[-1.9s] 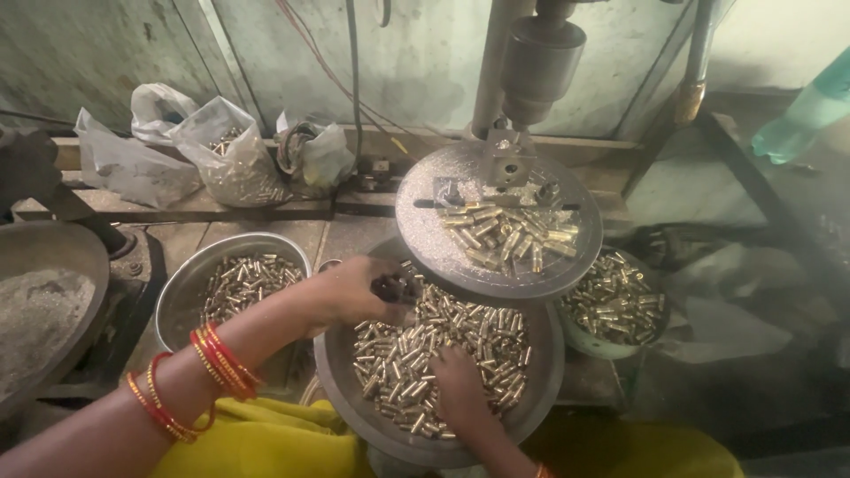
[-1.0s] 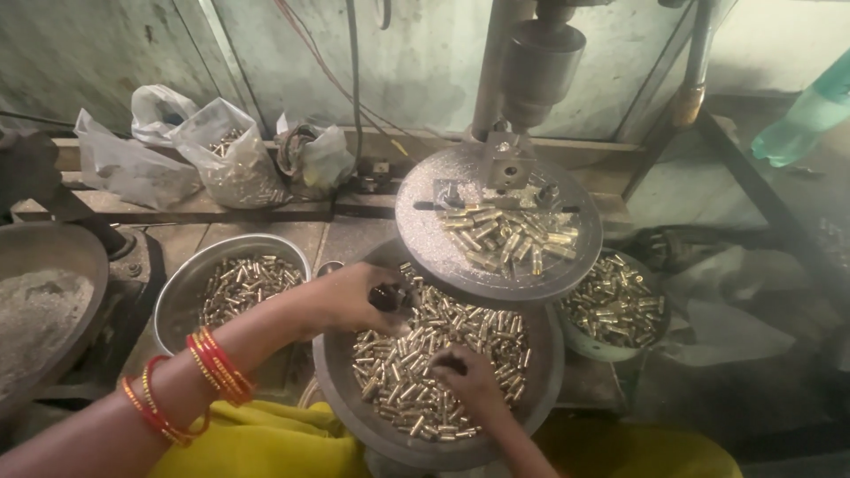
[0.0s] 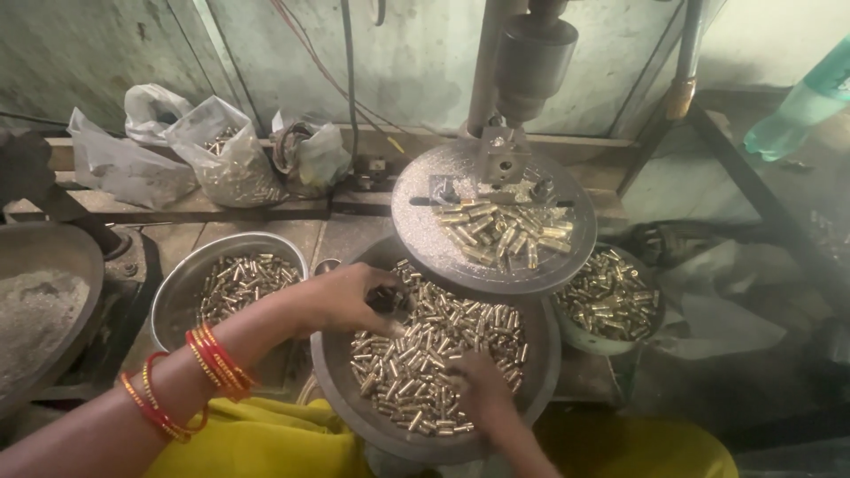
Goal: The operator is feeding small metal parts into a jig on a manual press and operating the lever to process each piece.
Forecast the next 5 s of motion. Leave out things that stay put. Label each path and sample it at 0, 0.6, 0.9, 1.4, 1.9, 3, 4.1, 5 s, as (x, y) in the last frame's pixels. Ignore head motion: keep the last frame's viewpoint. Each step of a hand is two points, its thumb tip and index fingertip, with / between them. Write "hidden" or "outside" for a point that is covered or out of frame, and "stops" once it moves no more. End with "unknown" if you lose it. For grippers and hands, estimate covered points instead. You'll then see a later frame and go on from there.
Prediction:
right hand: (452, 378)/(448, 377) (447, 399)/(445, 397) (452, 370)/(449, 368) (465, 360)/(451, 345) (424, 402)/(420, 396) (448, 348)/(440, 348) (418, 378)/(411, 376) (450, 345)/(448, 339)

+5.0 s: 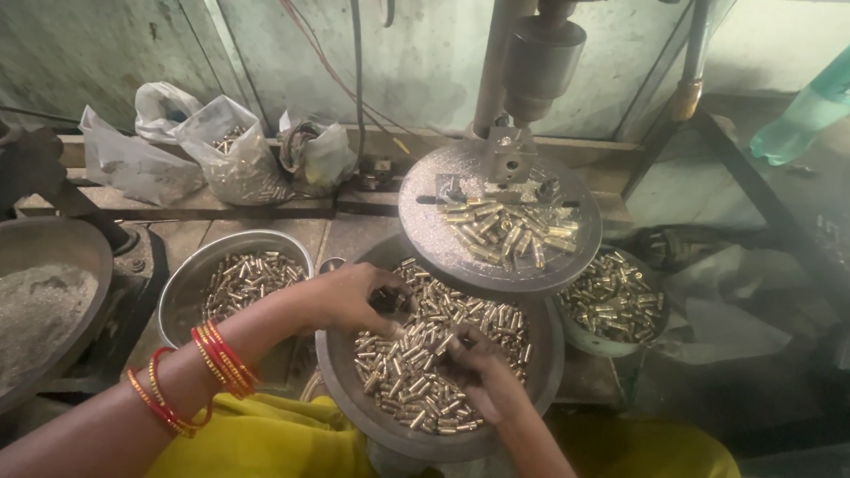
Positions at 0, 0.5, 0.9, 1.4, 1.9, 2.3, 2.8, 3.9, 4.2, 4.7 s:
right hand: (453, 345)/(450, 338) (461, 342)/(461, 331) (464, 338)/(460, 335) (463, 338)/(462, 335) (418, 388)/(415, 386) (421, 388)/(411, 379) (450, 353)/(435, 341) (461, 343)/(458, 319) (433, 407)/(422, 403) (433, 407)/(432, 401)

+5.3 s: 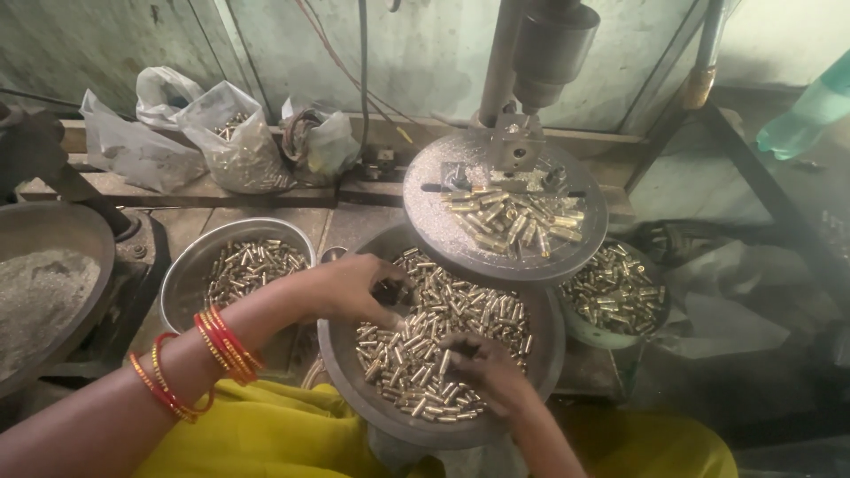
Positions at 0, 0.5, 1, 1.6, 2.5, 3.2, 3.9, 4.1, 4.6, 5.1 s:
left hand: (396, 331)/(407, 302) (398, 330)/(409, 300) (396, 329)/(408, 303) (397, 331)/(411, 301) (396, 332)/(413, 301) (396, 333)/(408, 302) (405, 331)/(407, 291) (405, 334)/(407, 295) (417, 330)/(412, 297) (422, 303)/(410, 300)
right hand: (452, 357)/(443, 347) (461, 349)/(456, 335) (463, 342)/(455, 325) (415, 394)/(415, 388) (420, 393)/(416, 390) (448, 350)/(455, 330) (465, 334)/(467, 327) (467, 335)/(471, 320) (468, 327)/(469, 315) (425, 373)/(415, 364)

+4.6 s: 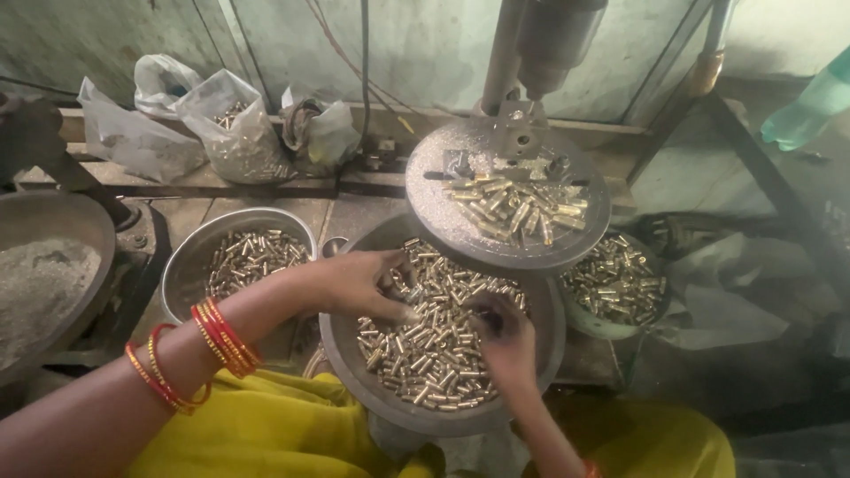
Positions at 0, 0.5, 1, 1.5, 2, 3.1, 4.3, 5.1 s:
left hand: (415, 322)/(410, 288) (420, 295)/(408, 292) (420, 291)/(408, 286) (416, 290)/(411, 290) (421, 288)/(407, 276) (419, 294)/(408, 273) stops
right hand: (466, 319)/(467, 307) (423, 364)/(413, 356) (416, 360)/(400, 350) (428, 346)/(414, 332) (430, 370)/(419, 368) (444, 353)/(432, 335) (460, 328)/(451, 315) (457, 369)/(443, 365)

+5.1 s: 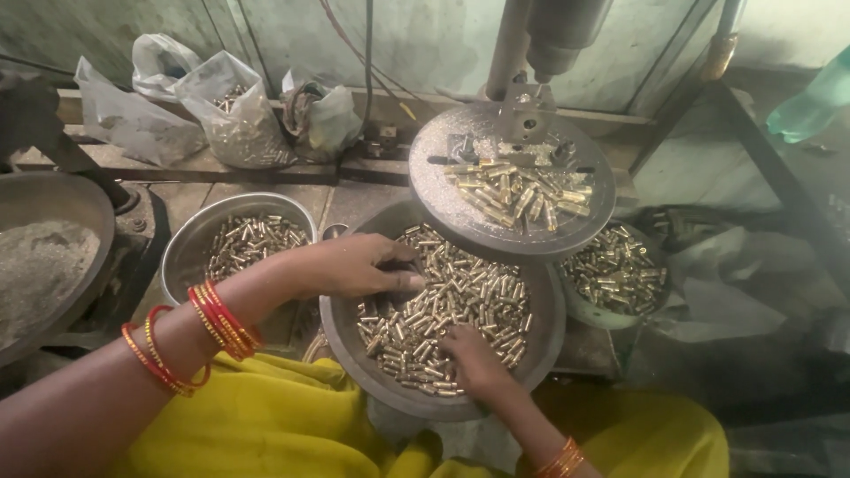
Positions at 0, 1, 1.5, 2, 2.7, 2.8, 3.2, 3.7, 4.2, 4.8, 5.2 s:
round dark metal disc jig: (397, 278) (397, 279) (408, 294) (441, 302) (517, 238) (522, 235) (527, 241) (506, 201) (512, 198) (496, 277) (484, 187)
small brass pin: hidden (455, 328) (464, 329) (498, 299) (547, 255) (553, 254) (556, 244) hidden hidden hidden hidden
left hand: (423, 285)/(415, 288) (420, 290)/(409, 292) (410, 313)/(424, 308) (443, 322)/(468, 313) (517, 228)/(539, 243) (522, 226)/(536, 238) (525, 256)/(534, 236) (503, 207)/(513, 193) (505, 205)/(523, 194) (474, 277)/(510, 277) (472, 194)/(482, 173)
right hand: (457, 358)/(443, 354) (450, 337)/(437, 313) (465, 342)/(470, 324) (504, 305)/(510, 290) (569, 268)/(578, 257) (572, 266)/(579, 245) (588, 265)/(592, 240) (560, 274)/(565, 247) (562, 277)/(563, 256) (540, 354)/(526, 340) (610, 309)/(599, 288)

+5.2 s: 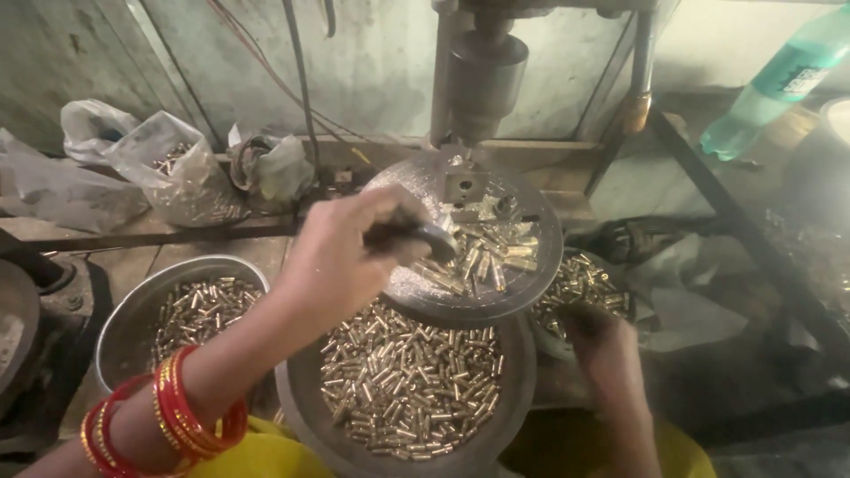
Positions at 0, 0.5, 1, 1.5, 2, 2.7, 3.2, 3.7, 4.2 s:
round dark metal disc jig: (428, 242) (426, 225) (443, 231) (470, 251) (466, 242) (464, 210) (446, 189) (456, 210) (463, 220)
small brass pin: hidden hidden (592, 241) (520, 233) (500, 252) hidden hidden hidden hidden
left hand: (417, 250)/(424, 228) (420, 230)/(416, 208) (447, 232)/(455, 213) (469, 259)/(476, 243) (462, 249)/(468, 245) (465, 222)/(471, 197) (451, 217)/(432, 134) (457, 209)/(426, 150) (473, 225)/(471, 198)
right hand: (576, 334)/(563, 313) (556, 307)/(554, 305) (609, 243)/(617, 225) (531, 237)/(541, 223) (510, 239)/(519, 225) (516, 243)/(509, 232) (592, 34)/outside (608, 54)/(592, 60) (537, 287)/(537, 293)

